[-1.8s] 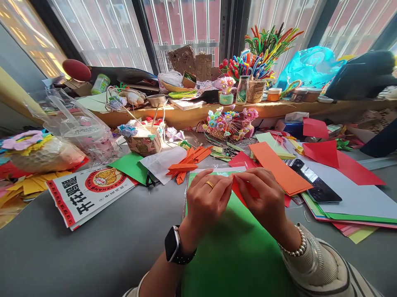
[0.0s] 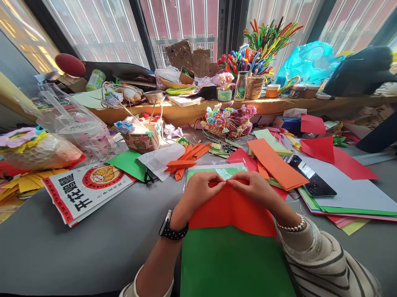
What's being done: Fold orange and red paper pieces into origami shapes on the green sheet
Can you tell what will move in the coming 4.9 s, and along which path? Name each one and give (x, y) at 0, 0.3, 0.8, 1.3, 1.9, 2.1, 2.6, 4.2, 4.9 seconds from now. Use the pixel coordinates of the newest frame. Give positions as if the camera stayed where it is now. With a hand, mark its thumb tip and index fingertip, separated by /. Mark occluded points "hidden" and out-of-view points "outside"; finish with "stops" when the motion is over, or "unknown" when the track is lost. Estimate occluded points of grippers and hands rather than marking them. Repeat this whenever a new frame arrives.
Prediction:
orange paper sheet: (230, 208) (231, 209) (231, 201) (225, 194) (225, 193) (228, 190) (232, 191) (225, 170) (227, 172)
left hand: (223, 183)/(225, 187) (223, 183)/(225, 187) (212, 174)/(201, 160) (207, 171)/(205, 168) (207, 173)/(206, 169) (213, 177)/(212, 173) (211, 175)/(215, 173) (207, 171)/(203, 166) (204, 172)/(203, 165)
right hand: (229, 180)/(227, 187) (229, 181)/(226, 189) (235, 174)/(234, 183) (237, 175)/(235, 181) (235, 176)/(232, 181) (236, 172)/(234, 175) (240, 170)/(234, 172) (251, 160)/(248, 154) (246, 164)/(246, 166)

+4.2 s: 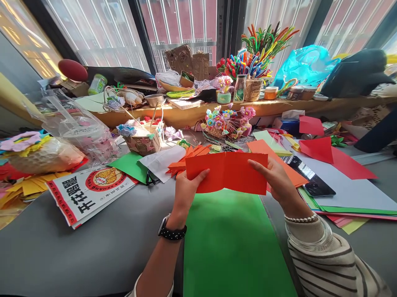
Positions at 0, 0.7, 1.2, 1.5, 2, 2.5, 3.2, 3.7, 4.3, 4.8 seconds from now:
orange paper sheet: (226, 172) (227, 173) (227, 173) (226, 172) (224, 169) (224, 169) (223, 161) (223, 162) (226, 162) (223, 160)
right hand: (250, 161)/(248, 155) (246, 165)/(246, 167) (246, 166)/(251, 171) (246, 166)/(246, 168) (245, 166)/(244, 166) (244, 167)/(243, 166) (246, 165)/(245, 164) (245, 166)/(244, 166) (244, 165)/(242, 163) (242, 167)/(242, 167)

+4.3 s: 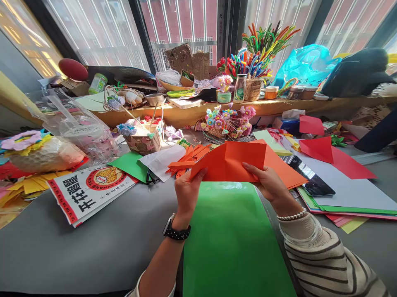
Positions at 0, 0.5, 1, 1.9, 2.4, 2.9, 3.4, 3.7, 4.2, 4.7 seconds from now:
orange paper sheet: (226, 162) (223, 159) (223, 159) (221, 157) (217, 160) (220, 161) (217, 157) (221, 153) (227, 168) (224, 217)
left hand: (204, 172)/(202, 167) (202, 170)/(201, 168) (202, 170)/(199, 169) (210, 169)/(208, 164) (209, 171)/(209, 174) (207, 170)/(206, 168) (210, 170)/(210, 171) (206, 168)/(200, 161) (208, 175)/(220, 171) (230, 202)/(226, 208)
right hand: (244, 164)/(242, 162) (242, 166)/(242, 166) (241, 167)/(241, 165) (242, 166)/(240, 162) (235, 171)/(235, 169) (236, 171)/(234, 168) (234, 173)/(233, 171) (237, 170)/(238, 168) (242, 166)/(239, 168) (233, 193)/(227, 176)

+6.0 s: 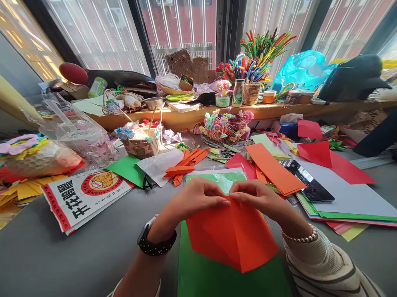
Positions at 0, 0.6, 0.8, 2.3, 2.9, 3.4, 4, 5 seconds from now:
orange paper sheet: (232, 231) (232, 222) (233, 221) (230, 232) (232, 220) (236, 216) (227, 205) (221, 194)
left hand: (230, 202)/(228, 206) (225, 194)/(225, 200) (226, 193)/(225, 198) (227, 200)/(226, 204) (223, 190)/(227, 195) (223, 189)/(227, 192) (206, 179)/(206, 172) (197, 174)/(196, 170)
right hand: (232, 195)/(232, 205) (229, 191)/(228, 198) (230, 190)/(229, 197) (231, 196)/(231, 204) (230, 188)/(229, 195) (230, 186)/(230, 193) (233, 184)/(232, 189) (242, 175)/(240, 176)

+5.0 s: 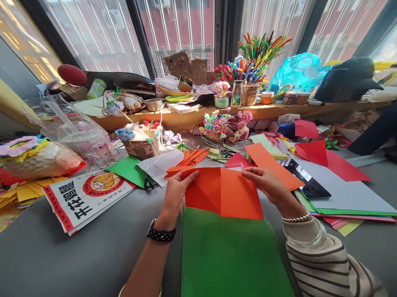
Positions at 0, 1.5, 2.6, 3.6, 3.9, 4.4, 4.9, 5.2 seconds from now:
orange paper sheet: (222, 192) (245, 181) (223, 172) (218, 180) (217, 180) (227, 199) stops
left hand: (198, 173)/(197, 170) (196, 175)/(194, 170) (210, 179)/(210, 180) (211, 178)/(214, 183) (210, 177)/(211, 184) (221, 188)/(223, 196) (221, 188)/(224, 195) (221, 189)/(223, 198)
right hand: (242, 174)/(240, 175) (242, 169)/(242, 170) (237, 175)/(231, 167) (233, 186)/(217, 175) (232, 188)/(217, 175) (228, 180)/(223, 181) (229, 181)/(225, 183) (228, 181)/(227, 185)

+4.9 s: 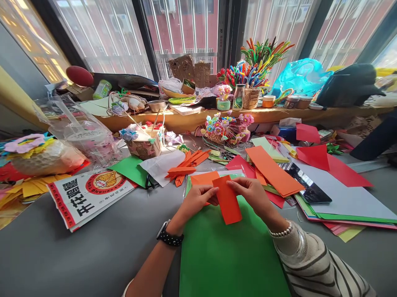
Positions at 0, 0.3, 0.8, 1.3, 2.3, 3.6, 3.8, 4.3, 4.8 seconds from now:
orange paper sheet: (227, 200) (228, 201) (230, 206) (231, 205) (222, 196) (219, 196) (217, 199) (219, 213) (230, 191)
left hand: (221, 190)/(224, 196) (221, 191)/(223, 199) (220, 191)/(219, 195) (220, 190)/(219, 194) (214, 182)/(214, 184) (223, 190)/(223, 192) (220, 187)/(220, 189) (224, 192)/(223, 198) (217, 188)/(215, 192)
right hand: (230, 182)/(226, 185) (229, 183)/(227, 187) (228, 183)/(227, 187) (226, 187)/(227, 193) (227, 188)/(231, 192) (228, 188)/(227, 186) (228, 189)/(227, 188) (226, 190)/(224, 193) (241, 174)/(239, 176)

